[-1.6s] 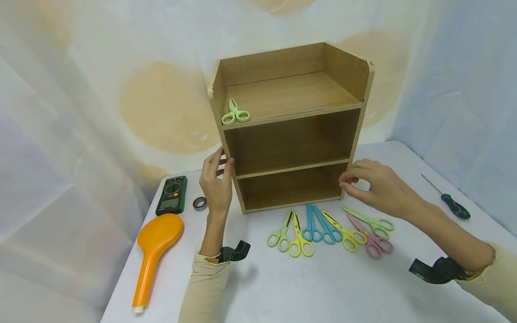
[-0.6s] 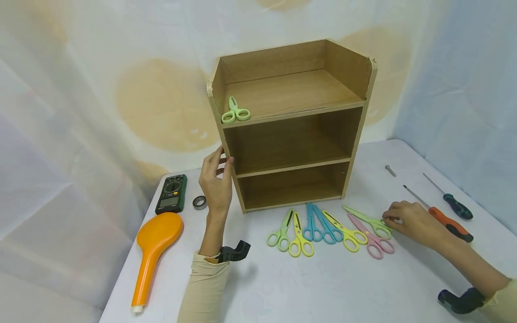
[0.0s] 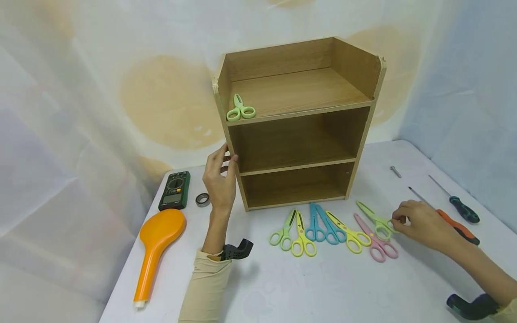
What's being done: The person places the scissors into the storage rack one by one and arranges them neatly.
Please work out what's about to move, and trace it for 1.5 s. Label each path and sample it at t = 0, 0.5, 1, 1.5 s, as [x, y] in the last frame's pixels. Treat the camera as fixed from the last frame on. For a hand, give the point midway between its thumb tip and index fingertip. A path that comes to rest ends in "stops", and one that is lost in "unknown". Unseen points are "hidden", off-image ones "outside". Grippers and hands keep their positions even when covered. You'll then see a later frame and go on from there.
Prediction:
light green scissors: [377, 222] [369, 212] [351, 194] [325, 146]
right hand: [392, 224] [388, 218] [371, 198] [349, 149]

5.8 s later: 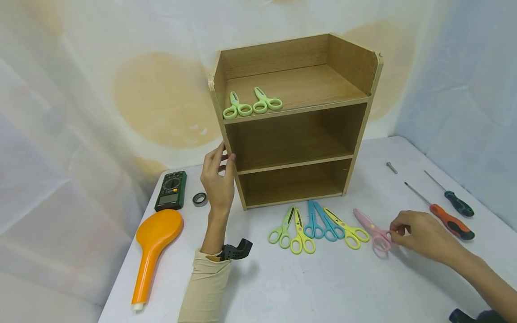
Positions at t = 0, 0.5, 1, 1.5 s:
pink scissors: [374, 231] [368, 211] [351, 178] [326, 130]
right hand: [391, 236] [388, 217] [374, 185] [348, 134]

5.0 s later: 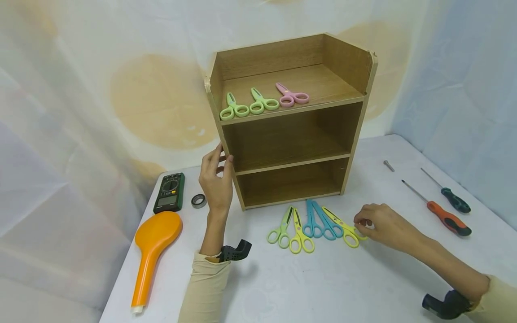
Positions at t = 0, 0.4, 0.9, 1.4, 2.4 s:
yellow scissors: [346, 229] [346, 229] [355, 224] [350, 196] [320, 87]
right hand: [356, 227] [358, 231] [368, 227] [370, 203] [338, 87]

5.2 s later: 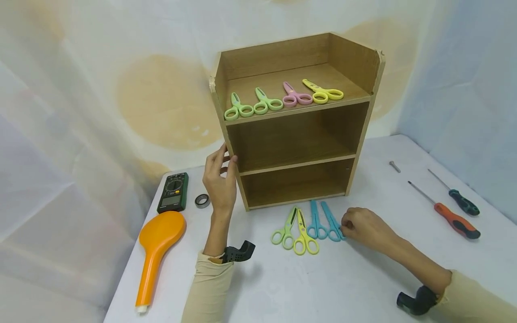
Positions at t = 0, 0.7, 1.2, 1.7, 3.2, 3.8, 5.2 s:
blue scissors: [333, 224] [334, 202] [294, 174] [265, 158] [254, 156] stops
blue scissors: [316, 223] [316, 223] [316, 223] [316, 223] [316, 223] [316, 222] [302, 180]
right hand: [345, 230] [347, 210] [309, 178] [277, 160] [311, 197] [327, 228] [315, 189]

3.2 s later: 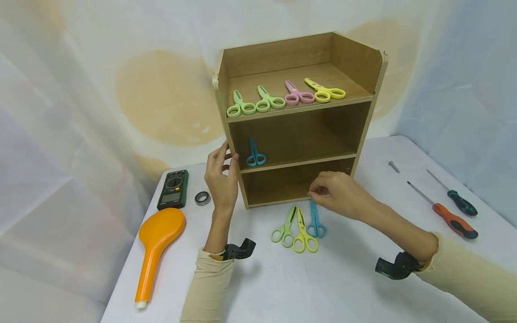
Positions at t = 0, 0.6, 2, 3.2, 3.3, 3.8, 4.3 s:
blue scissors: [316, 222] [316, 221] [304, 179] [273, 151] stops
right hand: [312, 195] [327, 227] [316, 187] [284, 152] [286, 152] [307, 184] [315, 229]

